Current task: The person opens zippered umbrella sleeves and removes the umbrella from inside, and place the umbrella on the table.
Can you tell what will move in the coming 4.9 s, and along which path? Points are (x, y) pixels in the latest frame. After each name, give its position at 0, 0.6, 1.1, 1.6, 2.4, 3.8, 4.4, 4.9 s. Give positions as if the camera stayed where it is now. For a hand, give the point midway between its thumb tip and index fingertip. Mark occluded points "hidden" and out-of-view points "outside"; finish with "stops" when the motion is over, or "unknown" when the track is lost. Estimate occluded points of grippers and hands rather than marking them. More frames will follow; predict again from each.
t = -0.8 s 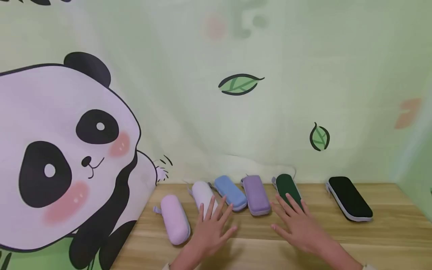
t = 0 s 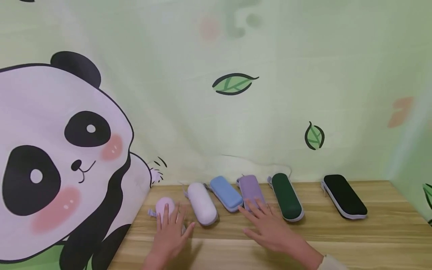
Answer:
pink zippered umbrella case: (169, 220) (170, 222) (171, 222) (177, 228) (201, 247) (231, 240) stops
left hand: (190, 207) (177, 202) (175, 207) (180, 215) (200, 246) (228, 241) (230, 237) (231, 231)
right hand: (236, 211) (212, 215) (210, 219) (212, 219) (222, 218) (246, 218) (254, 219) (253, 218)

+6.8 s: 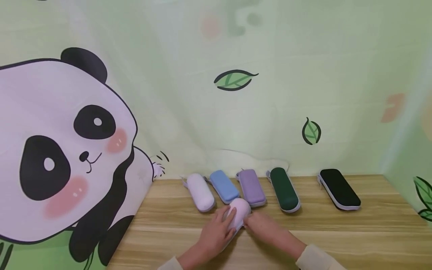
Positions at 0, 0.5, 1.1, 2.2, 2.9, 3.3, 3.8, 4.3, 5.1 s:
pink zippered umbrella case: (232, 223) (241, 236) (242, 236) (243, 228) (240, 220) stops
right hand: (242, 220) (246, 218) (251, 222) (266, 223) (261, 223) (255, 225) (250, 223) (239, 229) (246, 207)

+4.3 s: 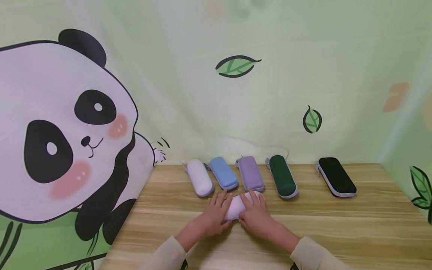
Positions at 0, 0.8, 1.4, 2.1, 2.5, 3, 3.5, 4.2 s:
left hand: (228, 202) (232, 195) (247, 191) (254, 202) (250, 208) (238, 195) (241, 201) (239, 201)
right hand: (237, 214) (244, 194) (256, 174) (255, 174) (253, 179) (250, 180) (250, 182) (242, 189)

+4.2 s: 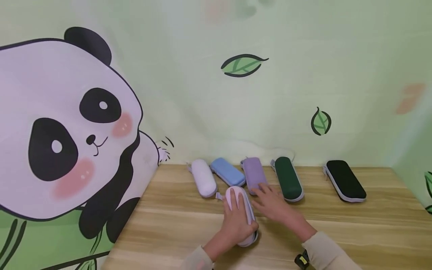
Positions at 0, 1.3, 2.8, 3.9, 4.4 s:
pink zippered umbrella case: (241, 216) (240, 215) (229, 221) stops
light blue folded umbrella: hidden (251, 220) (242, 216) (244, 213) (253, 214)
left hand: (243, 203) (236, 199) (230, 223) (230, 223) (229, 226)
right hand: (247, 190) (247, 191) (234, 201) (236, 201) (245, 200)

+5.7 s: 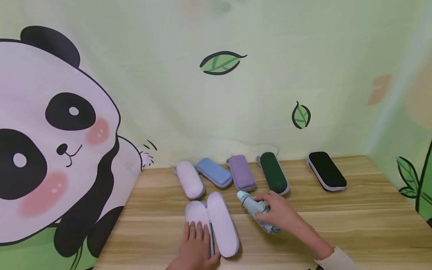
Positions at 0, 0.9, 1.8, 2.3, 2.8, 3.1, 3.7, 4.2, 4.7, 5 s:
pink zippered umbrella case: (212, 226) (208, 228) (206, 228) (186, 234) (152, 237) (137, 224) (138, 189) (138, 182) stops
light blue folded umbrella: (259, 212) (247, 222) (243, 225) (226, 235) (192, 233) (176, 218) (170, 189) (168, 184) stops
left hand: (211, 232) (250, 214) (246, 222) (229, 232) (198, 229) (182, 213) (176, 187) (175, 183) stops
right hand: (249, 201) (255, 191) (260, 186) (257, 189) (256, 189) (255, 189) (255, 188) (255, 188) stops

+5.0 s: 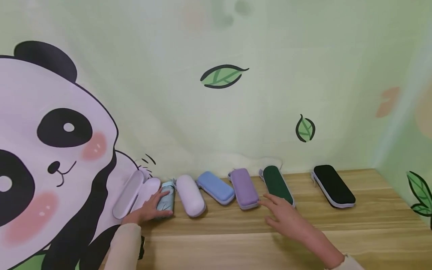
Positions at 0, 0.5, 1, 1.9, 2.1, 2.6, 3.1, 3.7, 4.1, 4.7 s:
white zippered umbrella case: (190, 196) (190, 196) (191, 195) (191, 210) (193, 217) (217, 243) (226, 264) (226, 260) (226, 259) (220, 248)
left hand: (172, 196) (173, 193) (195, 179) (197, 201) (199, 209) (217, 245) outside (226, 265) (225, 261) (223, 247)
right hand: (256, 203) (252, 203) (254, 206) (248, 210) (246, 214) (240, 217) (239, 233) (246, 231) (253, 236) (243, 235)

